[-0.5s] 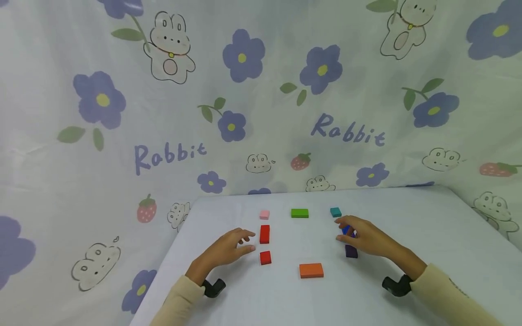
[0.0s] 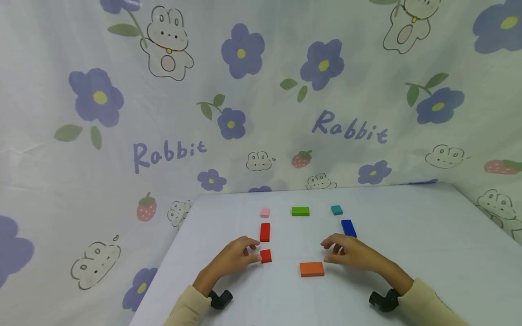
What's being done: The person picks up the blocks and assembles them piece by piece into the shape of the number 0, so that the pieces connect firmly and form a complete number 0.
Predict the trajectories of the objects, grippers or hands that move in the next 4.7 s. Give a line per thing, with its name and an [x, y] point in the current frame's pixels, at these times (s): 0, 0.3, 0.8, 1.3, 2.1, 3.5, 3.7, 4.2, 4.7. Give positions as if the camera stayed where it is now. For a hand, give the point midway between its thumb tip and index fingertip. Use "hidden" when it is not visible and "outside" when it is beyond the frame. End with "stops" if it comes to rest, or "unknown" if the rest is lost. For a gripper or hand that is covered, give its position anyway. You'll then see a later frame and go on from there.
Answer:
small red square block: [266, 256] [266, 256] [265, 256] [273, 256] [286, 254] stops
left hand: [252, 254] [254, 257] [256, 258] [263, 259] [276, 258] stops
right hand: [317, 255] [311, 266] [310, 271] [310, 270] [308, 268] stops

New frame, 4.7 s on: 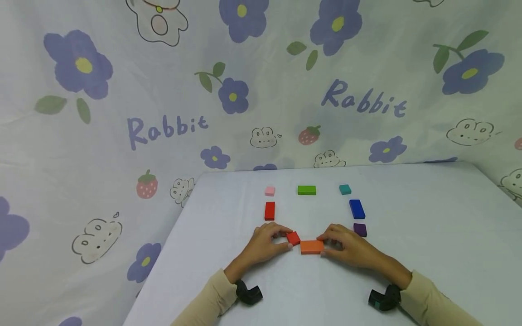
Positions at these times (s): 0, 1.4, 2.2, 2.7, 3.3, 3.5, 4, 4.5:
small purple square block: [360, 230] [360, 230] [359, 229] [360, 229] [351, 231] [343, 231] [334, 232] [330, 234]
right hand: [312, 249] [359, 225] [357, 231] [358, 232] [348, 235] [340, 236] [330, 237] [327, 239]

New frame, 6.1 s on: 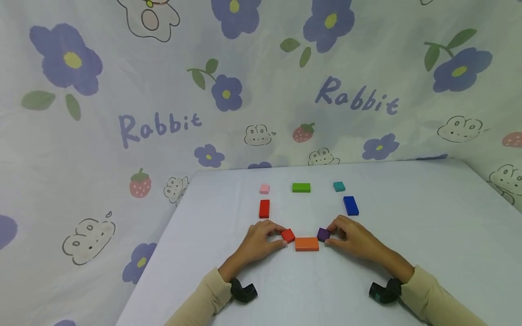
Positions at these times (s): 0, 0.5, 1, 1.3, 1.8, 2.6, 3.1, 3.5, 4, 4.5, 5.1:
red rectangular block: [264, 208] [264, 208] [264, 208] [264, 208] [264, 208] [264, 208] [264, 208] [265, 209] [274, 211] [283, 217] [285, 219]
left hand: [277, 239] [278, 239] [277, 239] [274, 235] [252, 213] [252, 209] [253, 210] [254, 211] [263, 213] [271, 219] [274, 221]

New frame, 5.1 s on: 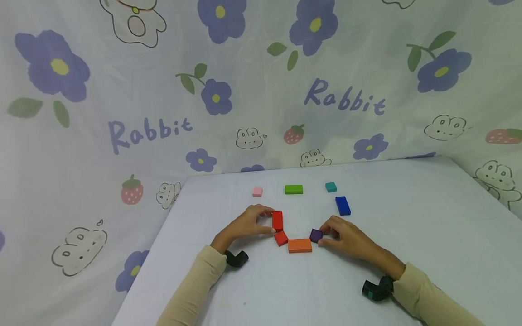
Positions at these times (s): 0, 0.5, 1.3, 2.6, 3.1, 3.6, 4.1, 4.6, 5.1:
right hand: [312, 241] [312, 237] [313, 238] [313, 238] [313, 238] [314, 233] [327, 214] [344, 199] [341, 204]

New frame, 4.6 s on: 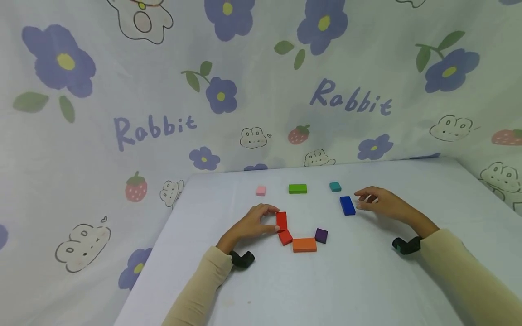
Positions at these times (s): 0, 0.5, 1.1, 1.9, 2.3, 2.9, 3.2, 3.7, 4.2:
blue rectangular block: [347, 206] [347, 206] [347, 206] [333, 209] [329, 214] [323, 216] stops
right hand: [349, 201] [345, 206] [344, 208] [330, 212] [326, 216] [320, 219] stops

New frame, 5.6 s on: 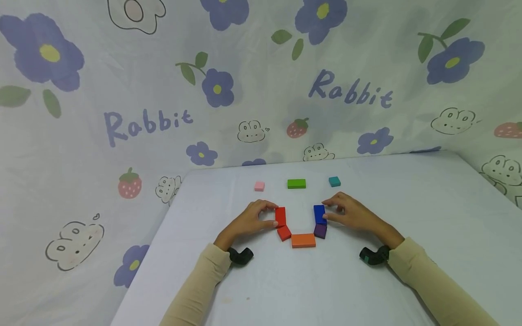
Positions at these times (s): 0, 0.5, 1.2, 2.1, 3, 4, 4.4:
small teal square block: [334, 181] [334, 181] [334, 181] [334, 182] [332, 186] [317, 196] [314, 199]
right hand: [316, 213] [323, 202] [331, 183] [331, 182] [327, 187] [313, 197] [310, 200]

